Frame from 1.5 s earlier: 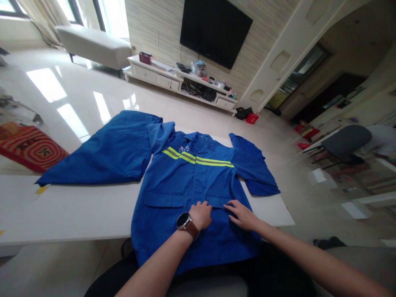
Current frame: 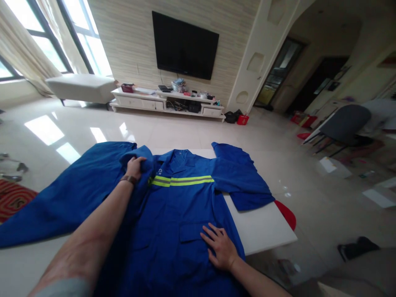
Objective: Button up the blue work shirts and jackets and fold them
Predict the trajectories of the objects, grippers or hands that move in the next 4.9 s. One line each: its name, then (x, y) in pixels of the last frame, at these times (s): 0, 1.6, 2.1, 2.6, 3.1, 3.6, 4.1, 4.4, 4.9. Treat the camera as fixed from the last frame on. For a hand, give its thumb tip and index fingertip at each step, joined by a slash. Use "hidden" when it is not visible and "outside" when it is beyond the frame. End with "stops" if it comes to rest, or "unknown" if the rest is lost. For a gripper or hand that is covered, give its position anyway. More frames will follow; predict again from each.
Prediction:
right hand: (211, 253)/(200, 235) (210, 251)/(200, 234) (211, 248)/(200, 234) (212, 248)/(201, 234) (211, 246)/(201, 231) (207, 224)/(202, 212) (196, 257)/(194, 249) outside outside/(169, 294)

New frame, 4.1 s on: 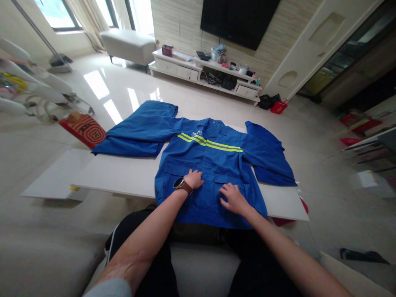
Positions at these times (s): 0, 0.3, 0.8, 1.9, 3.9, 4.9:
blue work jacket with yellow reflective stripes: (204, 161) (204, 160) (207, 160) (209, 160) stops
left hand: (204, 182)/(203, 178) (203, 184)/(202, 178) (203, 175)/(201, 173) (218, 180)/(215, 192) unknown
right hand: (222, 200)/(220, 196) (192, 223)/(193, 214) (202, 218)/(203, 212) (217, 179)/(216, 180) (217, 180)/(221, 186) (217, 178)/(220, 184)

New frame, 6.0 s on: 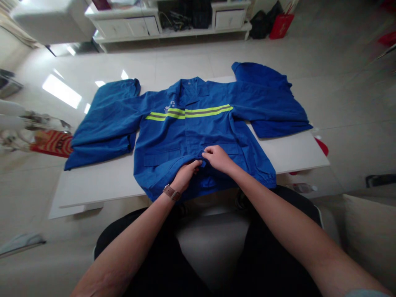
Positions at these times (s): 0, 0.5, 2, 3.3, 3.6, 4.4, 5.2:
blue work jacket with yellow reflective stripes: (188, 134) (190, 140) (188, 137) (187, 139) (188, 139) (189, 139) (193, 143)
left hand: (202, 160)/(200, 165) (201, 203)/(198, 210) (202, 164)/(196, 161) (198, 168)/(202, 164) (199, 167)/(202, 164) (199, 170)/(202, 165) (202, 183)/(206, 182)
right hand: (202, 153)/(208, 159) (218, 160)/(225, 163) (202, 171)/(209, 171) (206, 163)/(205, 164) (205, 167)/(205, 167) (211, 159)/(211, 159) (210, 178)/(202, 170)

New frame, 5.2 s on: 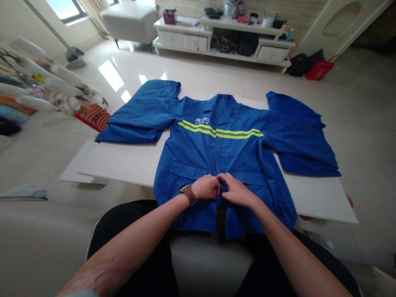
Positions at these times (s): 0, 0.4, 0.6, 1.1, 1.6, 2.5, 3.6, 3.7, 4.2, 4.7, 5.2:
left hand: (213, 197)/(218, 197) (214, 201)/(217, 203) (214, 204)/(215, 204) (216, 181)/(213, 185) (218, 187)/(214, 188) (218, 188)/(218, 181) (216, 181)/(219, 180) stops
right hand: (223, 194)/(216, 183) (222, 194)/(219, 191) (223, 195)/(219, 193) (224, 200)/(225, 201) (220, 192)/(224, 192) (225, 185)/(223, 186) (226, 179)/(222, 179) stops

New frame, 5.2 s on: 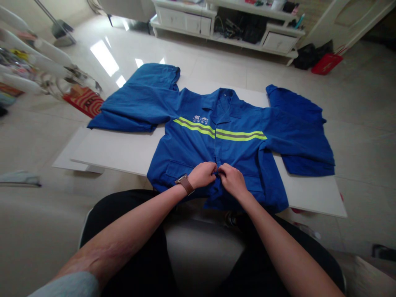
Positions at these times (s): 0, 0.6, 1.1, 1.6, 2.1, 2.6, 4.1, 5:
blue work jacket with yellow reflective stripes: (216, 150) (215, 152) (216, 152) (216, 153) (217, 157) stops
left hand: (213, 175)/(215, 174) (207, 181)/(209, 181) (215, 165)/(215, 168) (216, 164)/(216, 164) (216, 172)/(217, 173) (216, 170)/(218, 173) (213, 167)/(218, 164) (214, 167)/(209, 172)
right hand: (220, 173)/(217, 173) (224, 174)/(226, 175) (224, 173)/(218, 168) (219, 173)/(218, 173) (227, 170)/(219, 166) (218, 173)/(221, 170) (221, 166)/(218, 167) (229, 161)/(227, 165)

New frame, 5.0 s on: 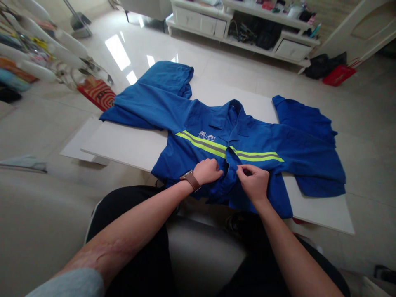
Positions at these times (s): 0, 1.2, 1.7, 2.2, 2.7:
left hand: (222, 171)/(216, 174) (230, 164)/(230, 159) (222, 163)/(226, 159) (225, 164)/(229, 160) (224, 164)/(230, 159)
right hand: (239, 166)/(236, 170) (240, 166)/(236, 157) (239, 168)/(232, 165) (233, 165)/(229, 164) (230, 163)/(226, 161)

